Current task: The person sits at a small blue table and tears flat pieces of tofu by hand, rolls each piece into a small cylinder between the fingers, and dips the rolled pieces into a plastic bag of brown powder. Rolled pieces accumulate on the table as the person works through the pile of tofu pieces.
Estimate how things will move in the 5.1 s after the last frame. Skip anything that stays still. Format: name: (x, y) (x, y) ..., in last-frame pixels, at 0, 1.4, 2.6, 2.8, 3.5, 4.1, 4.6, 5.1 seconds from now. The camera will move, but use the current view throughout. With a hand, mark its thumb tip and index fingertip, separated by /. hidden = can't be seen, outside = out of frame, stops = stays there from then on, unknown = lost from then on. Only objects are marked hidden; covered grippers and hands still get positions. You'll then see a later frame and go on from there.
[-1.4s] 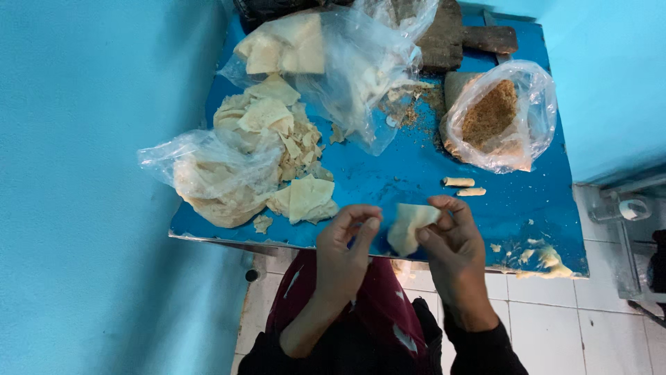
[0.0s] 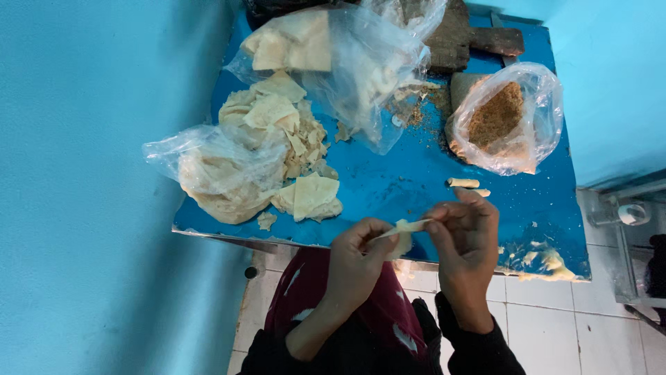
thin pale tofu sheet: (408, 229) (423, 186) (399, 219) stops
layered pale tofu piece: (396, 236) (292, 200) (316, 195) stops
left hand: (396, 234)/(397, 233) (280, 209)/(284, 195) (383, 244)/(388, 226) (384, 252)/(384, 239) (385, 260)/(387, 237) (387, 260)/(388, 239) (386, 262)/(387, 242) (375, 235)/(364, 221)
right hand: (428, 224)/(458, 193) (435, 181)/(453, 149) (479, 238)/(471, 203) (549, 289)/(536, 244) (417, 224)/(386, 207) (503, 189)/(475, 167) (472, 127)/(485, 103) (498, 139)/(518, 108)

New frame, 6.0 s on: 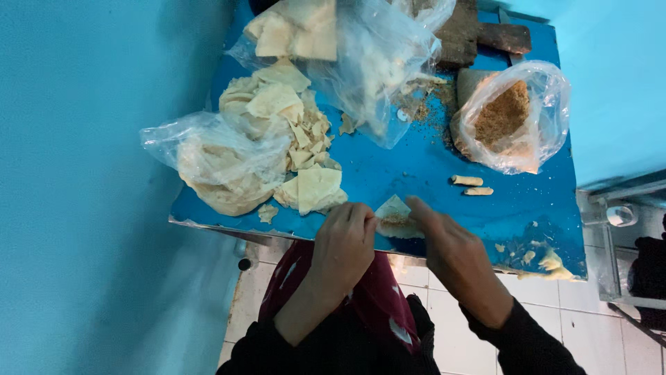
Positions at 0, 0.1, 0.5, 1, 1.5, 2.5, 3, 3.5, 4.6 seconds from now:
thin pale tofu sheet: (395, 219) (395, 219) (400, 220) (400, 219) (399, 217) (395, 208) (396, 213) (394, 205) (420, 194)
left hand: (375, 221)/(368, 220) (376, 222)/(370, 220) (371, 228)/(378, 218) (379, 234)/(383, 221) (382, 237)/(389, 224) (380, 225)/(385, 213) (389, 212)/(387, 214) (378, 223)/(382, 213) (326, 197)/(315, 187)
right hand: (427, 230)/(415, 200) (432, 231)/(433, 195) (433, 231)/(426, 193) (429, 229)/(421, 189) (414, 223)/(424, 187) (402, 216)/(398, 185) (403, 219)/(400, 181) (406, 216)/(402, 192) (418, 196)/(430, 170)

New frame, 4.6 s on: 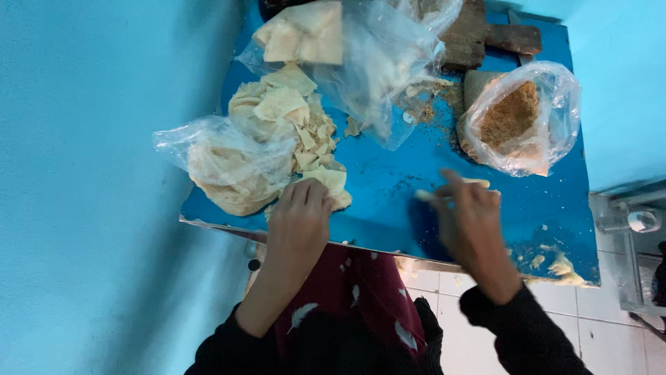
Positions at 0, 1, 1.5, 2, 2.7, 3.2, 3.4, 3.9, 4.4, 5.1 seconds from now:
thin pale tofu sheet: (429, 197) (477, 192) stops
thin tofu sheet with a hole: hidden hidden (377, 186) (397, 208) (392, 218) (398, 215) (400, 213) (402, 213) (406, 214) (408, 213)
layered pale tofu piece: (327, 182) (326, 190) (379, 186) (395, 209) (391, 219) (396, 214) (396, 215) (395, 214) (402, 216) (401, 217)
left hand: (334, 200)/(323, 189) (313, 183)/(312, 177) (347, 196)/(344, 185) (394, 213)/(395, 195) (390, 211)/(385, 206) (393, 217)/(393, 210) (402, 225)/(395, 216) (396, 222)/(397, 220) (399, 221)/(402, 215) (398, 226)/(398, 214)
right hand: (427, 199)/(439, 173) (344, 199)/(331, 167) (388, 178)/(392, 145) (407, 213)/(417, 178) (409, 218)/(423, 183) (408, 219)/(429, 189) (409, 222)/(430, 191) (411, 225)/(432, 190) (408, 224)/(443, 195) (407, 228)/(435, 200)

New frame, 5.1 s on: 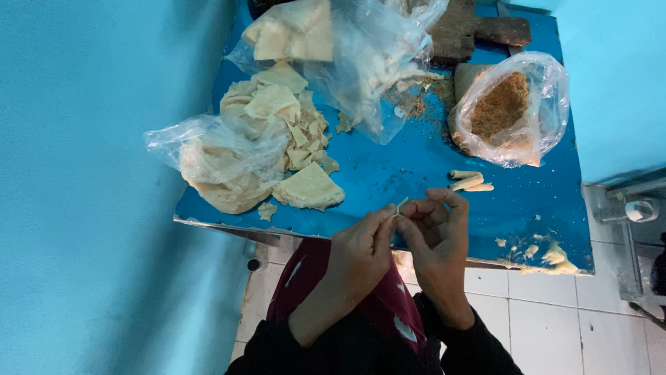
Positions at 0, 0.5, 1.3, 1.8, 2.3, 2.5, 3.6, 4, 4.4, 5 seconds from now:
thin tofu sheet with a hole: (401, 207) (400, 210) (441, 224) (412, 214) stops
layered pale tofu piece: (395, 211) (389, 217) (345, 200) (316, 190) stops
left hand: (392, 221)/(392, 209) (386, 222)/(387, 218) (335, 192)/(330, 186) (392, 231)/(399, 216) (396, 238)/(391, 225) (394, 243)/(392, 228) (395, 245)/(397, 225) (396, 247)/(398, 225) (397, 245)/(398, 225) (399, 240)/(399, 225)
right hand: (401, 223)/(429, 194) (404, 221)/(431, 190) (473, 226)/(489, 195) (478, 225)/(486, 194) (560, 306)/(534, 270) (567, 301)/(538, 264) (562, 267)/(538, 258) (559, 302)/(541, 251) (553, 255)/(529, 246) (444, 215)/(403, 199)

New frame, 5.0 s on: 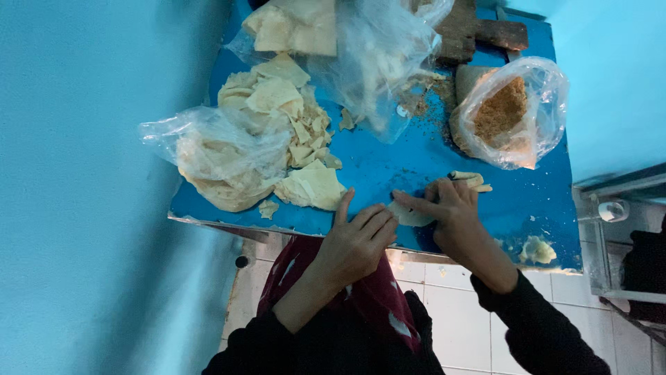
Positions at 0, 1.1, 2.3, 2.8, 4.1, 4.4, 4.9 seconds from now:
left hand: (393, 236)/(394, 222) (393, 231)/(395, 222) (387, 240)/(394, 216) (388, 240)/(394, 214) (380, 220)/(371, 216) (379, 214)/(372, 218) (385, 218)/(388, 208)
right hand: (437, 212)/(397, 196) (310, 117)/(310, 89) (518, 148)/(536, 123) (482, 111)/(486, 102) (415, 222)/(405, 201) (432, 219)/(437, 188) (434, 222)/(434, 184)

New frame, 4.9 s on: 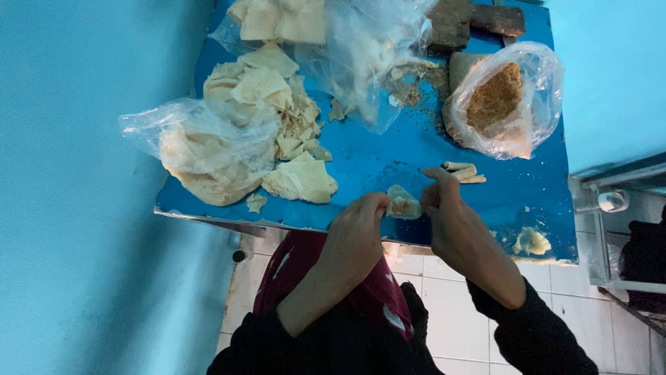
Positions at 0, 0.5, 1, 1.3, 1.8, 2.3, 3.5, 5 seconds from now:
thin tofu sheet with a hole: (403, 204) (399, 198) (395, 199) (394, 195) (393, 197) (395, 194) (392, 190) (461, 189)
layered pale tofu piece: (307, 176) (307, 176) (307, 176) (307, 176) (307, 176) (307, 176) hidden (358, 183)
left hand: (381, 211)/(384, 200) (384, 222)/(390, 213) (383, 203)/(386, 195) (385, 219)/(387, 210) (383, 192)/(383, 192) (380, 202)/(382, 195) (334, 183)/(327, 157) (357, 189)/(363, 182)
right hand: (431, 213)/(430, 175) (415, 215)/(418, 180) (400, 198)/(391, 156) (407, 207)/(408, 172) (400, 196)/(392, 150) (402, 203)/(401, 168) (401, 199)/(407, 157) (377, 198)/(388, 169)

